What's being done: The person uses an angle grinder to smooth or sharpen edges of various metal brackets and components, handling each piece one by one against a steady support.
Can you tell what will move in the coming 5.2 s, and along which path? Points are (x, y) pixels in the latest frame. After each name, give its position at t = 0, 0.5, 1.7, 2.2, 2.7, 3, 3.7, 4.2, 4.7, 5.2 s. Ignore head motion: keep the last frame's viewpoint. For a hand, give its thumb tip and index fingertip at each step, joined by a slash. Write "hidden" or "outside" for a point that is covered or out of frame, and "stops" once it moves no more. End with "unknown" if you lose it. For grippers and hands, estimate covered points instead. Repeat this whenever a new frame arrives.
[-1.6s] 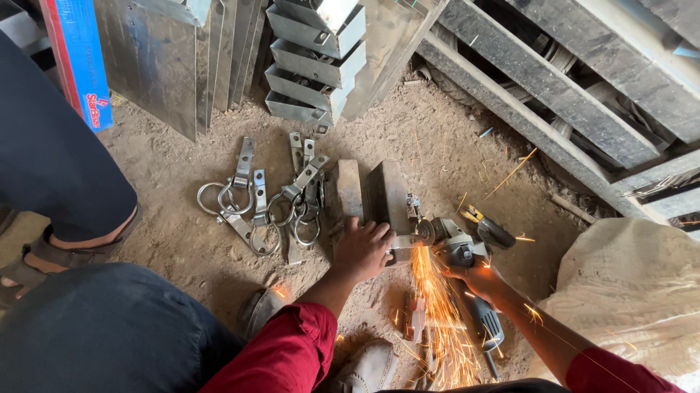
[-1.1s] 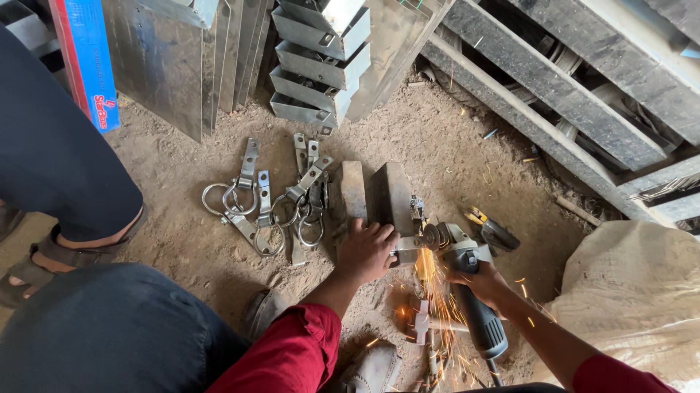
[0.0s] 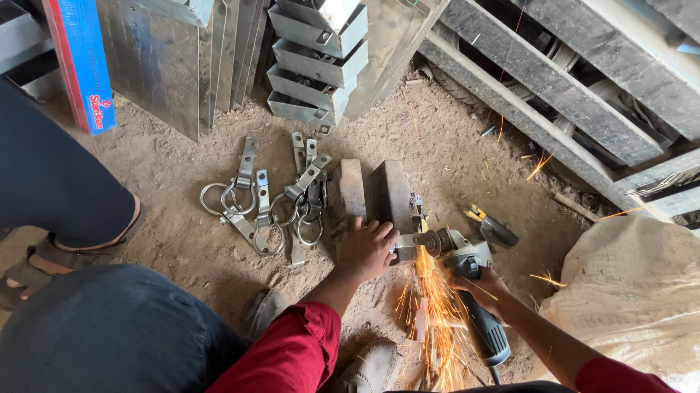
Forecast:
angle grinder: (471, 293) (472, 293) (533, 249) (547, 260) (545, 266) (542, 267) (482, 278) (468, 286) stops
metal strap bracket with ring: (400, 241) (400, 241) (311, 173) (285, 188) stops
metal strap bracket with ring: (244, 179) (244, 179) (244, 179) (253, 170) (259, 163) (371, 162) (406, 236) (401, 229) stops
left hand: (393, 257)/(393, 231) (393, 257)/(394, 232) (325, 184)/(307, 183) (266, 178)/(250, 167) (276, 168)/(251, 164) (374, 177)/(363, 161) (399, 249)/(391, 226) stops
right hand: (450, 282)/(460, 277) (451, 283)/(460, 281) (524, 233)/(525, 236) (540, 242)/(540, 244) (535, 247)/(538, 251) (530, 249)/(535, 253) (462, 268)/(475, 261) (447, 276)/(455, 272) stops

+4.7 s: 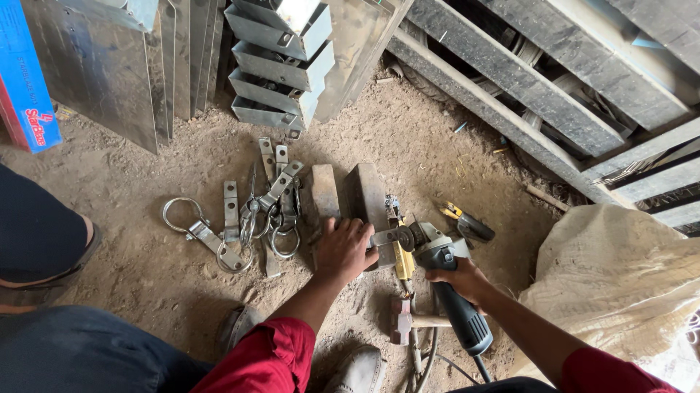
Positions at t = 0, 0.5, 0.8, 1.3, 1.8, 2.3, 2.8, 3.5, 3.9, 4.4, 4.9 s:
right hand: (429, 279)/(438, 275) (427, 278)/(437, 272) (427, 278)/(433, 271) (430, 276)/(437, 270) (432, 274)/(440, 269) (431, 274)/(440, 268) (428, 274)/(439, 262) (431, 269)/(441, 262) stops

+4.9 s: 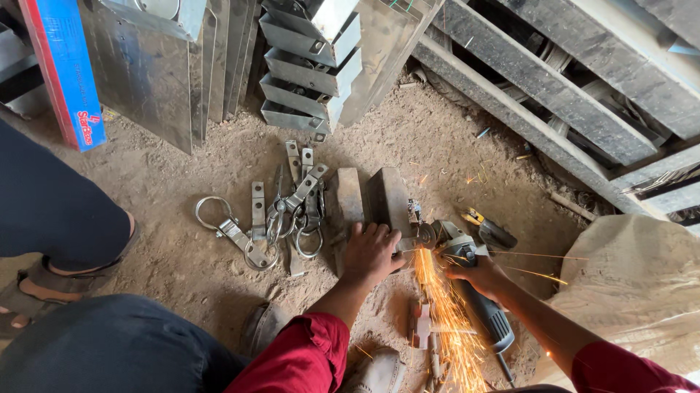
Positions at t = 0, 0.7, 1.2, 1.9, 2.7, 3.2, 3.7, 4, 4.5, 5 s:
angle grinder: (470, 284) (473, 292) (474, 299) (470, 287) (482, 282) (470, 289) stops
left hand: (403, 259)/(394, 235) (402, 260)/(393, 232) (400, 257)/(394, 231) (404, 259)/(396, 233) (395, 254)/(388, 237) (388, 241)/(385, 247) (387, 244)/(378, 253) stops
right hand: (447, 273)/(453, 267) (447, 281)/(460, 271) (450, 289)/(463, 283) (445, 275)/(457, 272) (463, 268)/(471, 263) (451, 278)/(464, 269) (448, 281)/(462, 271) (449, 280)/(464, 269) (449, 280)/(462, 272) (455, 281)/(467, 272)

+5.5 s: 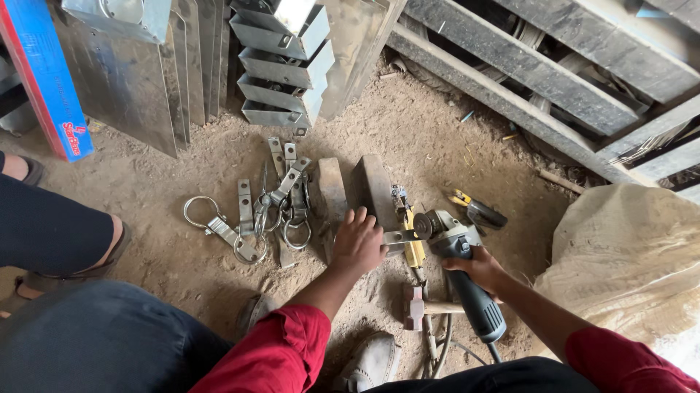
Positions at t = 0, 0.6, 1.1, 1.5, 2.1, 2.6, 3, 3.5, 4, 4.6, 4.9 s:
right hand: (443, 264)/(459, 254) (438, 272)/(449, 262) (438, 271)/(447, 263) (438, 267)/(445, 261) (435, 264)/(450, 254) stops

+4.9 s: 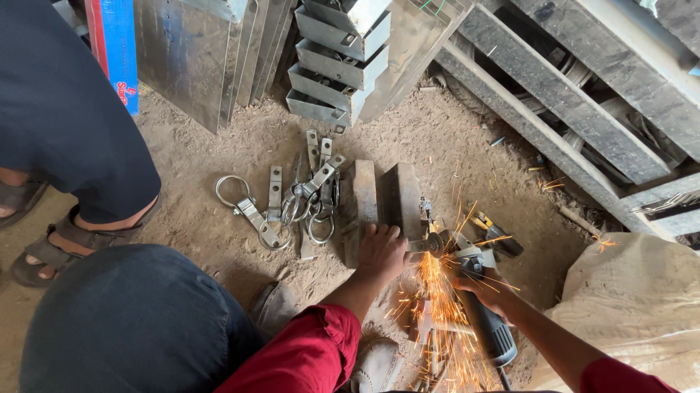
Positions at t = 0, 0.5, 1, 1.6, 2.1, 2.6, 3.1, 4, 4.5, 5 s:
angle grinder: (479, 297) (480, 302) (479, 302) (478, 299) (484, 301) (496, 286) (492, 287) (494, 277) (479, 293) (470, 293)
metal strap bracket with ring: (296, 188) (296, 188) (296, 188) (296, 188) (296, 188) (296, 188) (296, 188) (297, 177) (406, 240) (406, 240)
metal strap bracket with ring: (412, 246) (413, 247) (413, 246) (413, 248) (415, 245) (338, 183) (339, 233) stops
metal strap bracket with ring: (247, 205) (247, 205) (247, 205) (247, 205) (247, 205) (247, 205) (251, 198) (289, 212) stops
left hand: (410, 255)/(401, 246) (411, 256)/(401, 244) (410, 256)/(401, 245) (410, 257)/(401, 249) (414, 253)/(404, 245) (351, 182)/(332, 190) (262, 197)/(265, 194) (302, 184)/(295, 171) (406, 255)/(399, 231) (406, 249)/(399, 229)
right hand: (455, 284)/(465, 274) (454, 282)/(455, 279) (457, 289)/(466, 282) (453, 286)/(460, 281) (466, 284)/(476, 281) (482, 270)/(487, 274) (478, 273)/(485, 270) (484, 259)/(490, 260) (464, 281)/(480, 278) (453, 282)/(464, 279)

